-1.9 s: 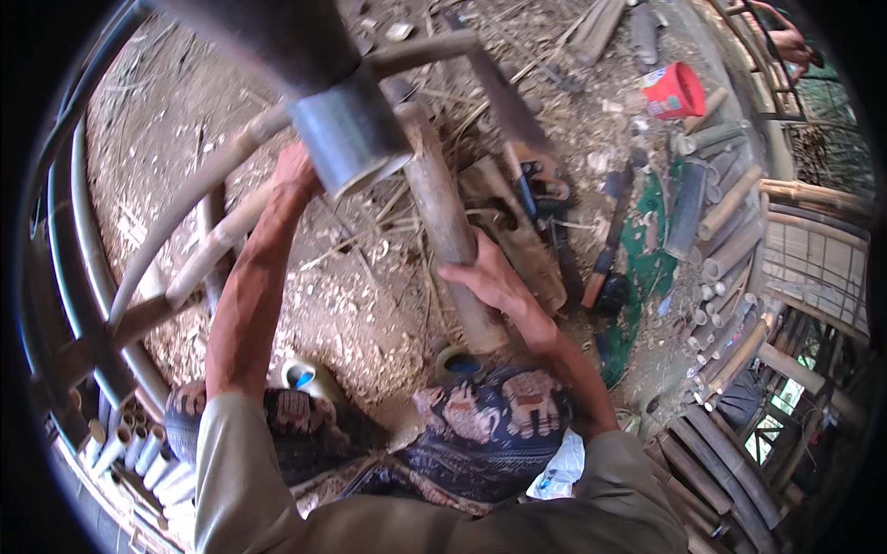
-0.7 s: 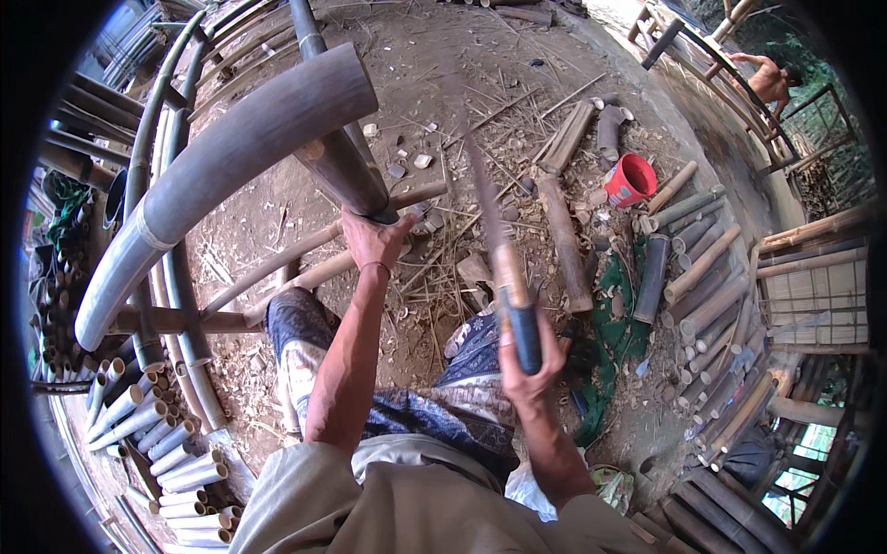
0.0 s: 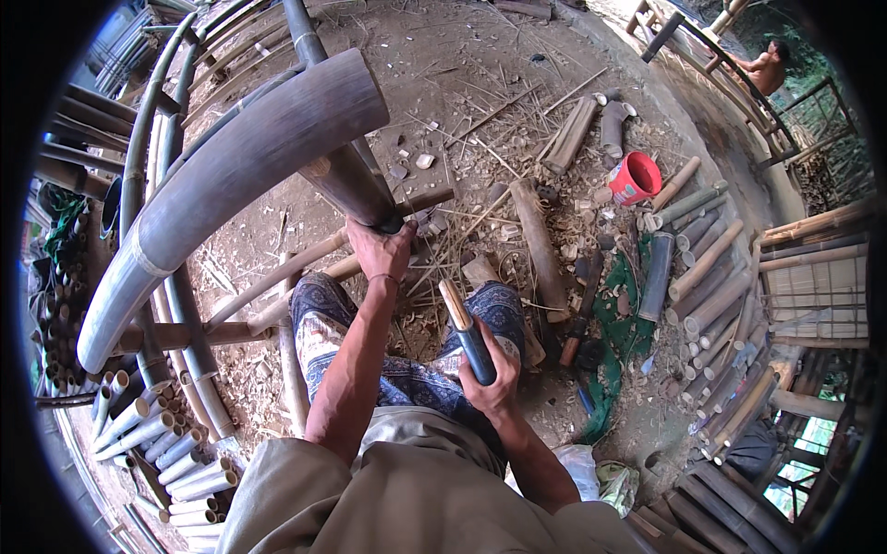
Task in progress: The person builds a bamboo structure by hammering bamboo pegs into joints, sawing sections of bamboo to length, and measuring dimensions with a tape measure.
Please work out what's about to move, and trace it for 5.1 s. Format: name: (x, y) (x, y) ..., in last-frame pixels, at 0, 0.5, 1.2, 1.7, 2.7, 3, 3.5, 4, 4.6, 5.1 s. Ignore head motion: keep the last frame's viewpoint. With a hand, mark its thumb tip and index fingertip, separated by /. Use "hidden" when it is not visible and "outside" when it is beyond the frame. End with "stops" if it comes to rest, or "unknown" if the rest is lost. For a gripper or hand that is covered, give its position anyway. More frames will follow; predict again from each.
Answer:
thick wooden club: (541, 249) (541, 249) (541, 249) (541, 249) (541, 249) (541, 249) (541, 249) (541, 249) (541, 249) (490, 249)
hand saw with wood and black handle: (437, 270) (442, 285) (425, 244) (441, 300) (466, 347) (428, 269) (420, 206) (598, 246) (591, 251) (591, 251)
left hand: (410, 223)/(361, 209) (403, 225)/(362, 210) (400, 226)/(357, 208) (394, 236)/(361, 207) (394, 242)/(361, 212) (387, 237)/(359, 211) (384, 239)/(359, 216) (384, 226)/(354, 209) (312, 258)/(304, 238) (300, 248)/(297, 269)
right hand: (466, 358)/(482, 318) (473, 377)/(489, 333) (452, 338)/(468, 298) (471, 390)/(493, 354) (494, 432)/(504, 397) (460, 347)/(470, 308) (451, 283)/(469, 243) (607, 321)/(609, 293) (547, 327)/(565, 314) (550, 299)/(576, 281)

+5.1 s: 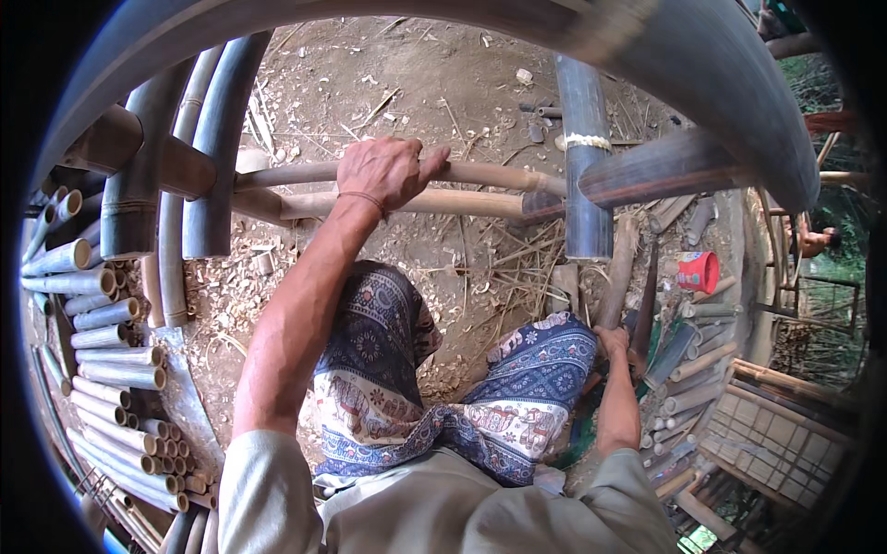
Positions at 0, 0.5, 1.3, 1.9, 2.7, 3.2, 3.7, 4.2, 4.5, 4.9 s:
thick wooden club: (618, 277) (759, 324) hidden (714, 369) (618, 229) stops
hand saw with wood and black handle: (647, 298) (647, 298) (647, 298) (647, 298) (627, 324) (702, 308) (830, 161) hidden hidden hidden
left hand: (445, 154)/(409, 174) (457, 304)/(453, 223) (498, 151)/(474, 87) (482, 141)/(505, 22) (324, 71)/outside (397, 131)/(441, 31) (452, 149)/(429, 80) (642, 181)/(602, 251) (657, 186)/(640, 250) (684, 151)/(655, 230)
right hand: (596, 333)/(619, 327) (697, 383)/(701, 370) (792, 258)/(760, 239) (652, 407)/(643, 404) (594, 397)/(599, 385) (692, 373)/(696, 370) (855, 233)/(842, 213) unknown

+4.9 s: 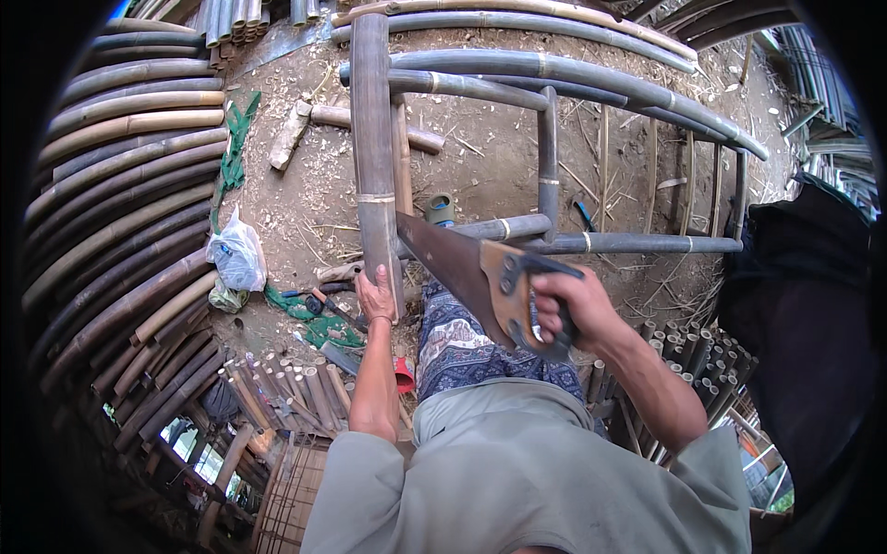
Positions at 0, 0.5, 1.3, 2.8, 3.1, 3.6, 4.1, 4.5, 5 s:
hand saw with wood and black handle: (471, 277) (475, 173) (425, 81) (587, 156) (565, 129) (634, 225) (638, 213) (629, 206) (637, 215)
left hand: (383, 264)/(367, 265) (362, 179)/(362, 189) (367, 168)/(363, 182) (442, 250)/(440, 236) (441, 248)/(439, 235) (444, 243)/(442, 231) (449, 239)/(447, 232) (468, 230)/(466, 224) (356, 332)/(344, 335)
right hand: (536, 281)/(541, 295) (511, 250)/(508, 196) (465, 109)/(460, 108) (631, 196)/(607, 170) (606, 154)/(578, 140) (634, 274)/(644, 247) (589, 206)/(617, 198) (572, 194)/(589, 175) (391, 274)/(414, 235)

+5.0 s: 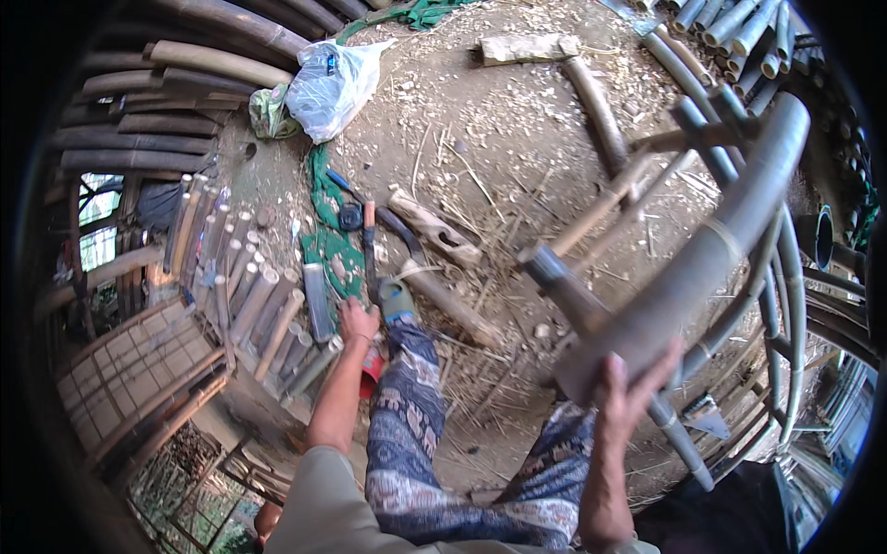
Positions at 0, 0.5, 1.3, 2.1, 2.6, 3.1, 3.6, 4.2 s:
black tape measure with green tape: (351, 216) (353, 209) (647, 546) (660, 501) (652, 476) (631, 470) (606, 461) (668, 474)
left hand: (378, 306)/(358, 295) (354, 236)/(350, 206) (595, 518)/(590, 490) (755, 300)/(759, 272) (745, 289)/(746, 275) (744, 279)/(745, 266) (748, 272)/(748, 259) (782, 203)/(780, 174)
right hand: (621, 359)/(677, 339) (655, 395)/(682, 378) (583, 544)/(613, 502) (593, 479)/(596, 470) (570, 451)/(567, 444) (572, 446)/(570, 438) (572, 441)/(573, 433) (613, 459)/(621, 436)

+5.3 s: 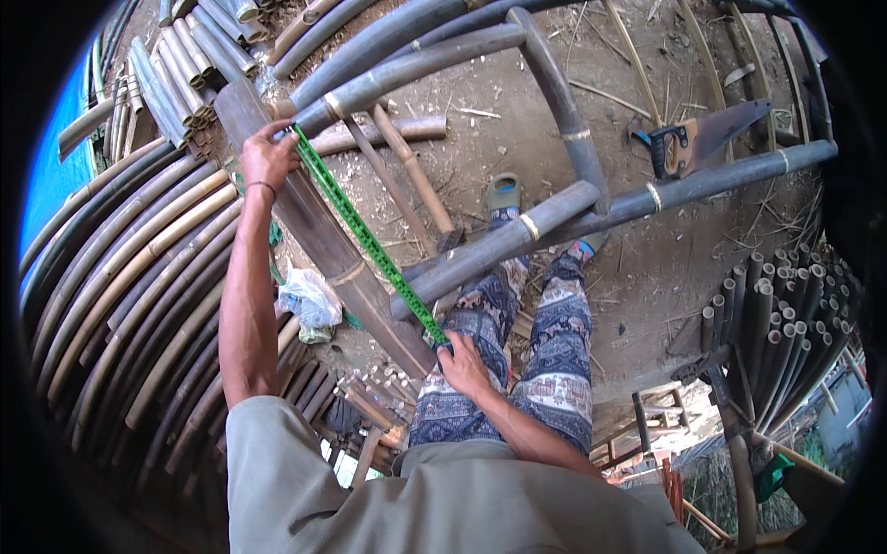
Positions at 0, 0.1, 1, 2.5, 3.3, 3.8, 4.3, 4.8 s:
black tape measure with green tape: (446, 349) (447, 346) (438, 348) (441, 346) (541, 318) (510, 359) (560, 392) (567, 396)
left hand: (296, 133)/(292, 122) (295, 133)/(290, 121) (288, 123)/(284, 113) (293, 118)/(289, 108) (537, 311)/(540, 304) (507, 331)/(531, 335) (558, 367)/(571, 368) (562, 374)/(572, 373)
right hand: (442, 347)/(448, 330) (441, 347)/(447, 330) (428, 347)/(434, 327) (429, 346)/(436, 325) (533, 335)/(560, 292) (545, 334)/(557, 288) (651, 163)/(671, 135) (635, 163)/(654, 136)

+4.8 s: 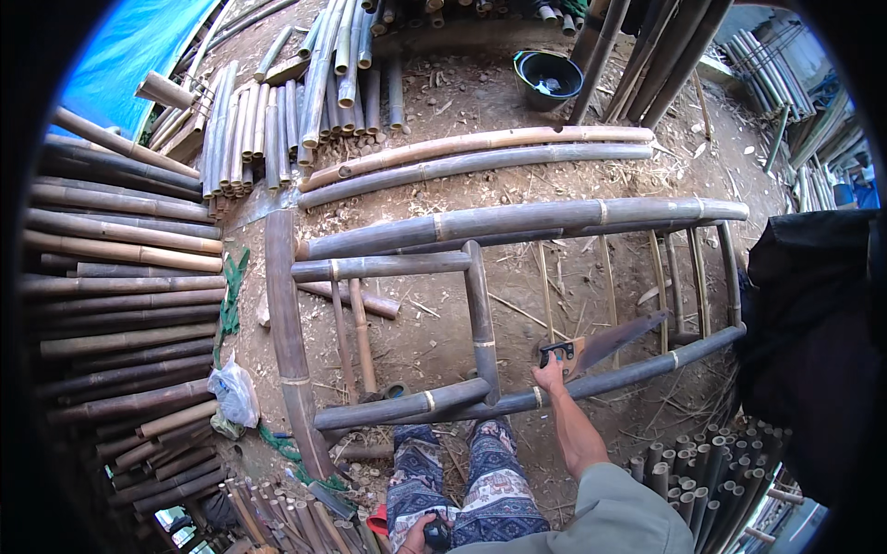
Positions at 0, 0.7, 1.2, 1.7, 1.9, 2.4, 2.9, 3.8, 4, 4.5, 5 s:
hand saw with wood and black handle: (599, 346) (607, 347) (608, 315) (604, 223) (387, 330) (235, 467) (217, 471) (197, 353) (193, 349) (162, 348) (167, 332)
black tape measure with green tape: (437, 533) (454, 532) (457, 515) (382, 524) (341, 535) (277, 544) (230, 520) (169, 405) (165, 403) (147, 390) (163, 371)
left hand: (434, 515)/(444, 517) (444, 514)/(459, 516) (445, 497)/(459, 496) (356, 510)/(377, 504) (312, 523)/(336, 513) (257, 539)/(264, 525) (222, 517)/(233, 501) (215, 464)/(221, 464) (174, 411)/(183, 412) (151, 371)/(168, 382) (172, 354)/(182, 361)
right hand: (528, 369)/(551, 349) (544, 360)/(563, 337) (622, 337)/(629, 328) (575, 332)/(563, 335) (327, 473)/(334, 417) outside/(261, 532) (228, 541)/(222, 511) (163, 423)/(180, 397) (161, 421)/(178, 396) (136, 402)/(152, 386) (157, 378)/(160, 363)

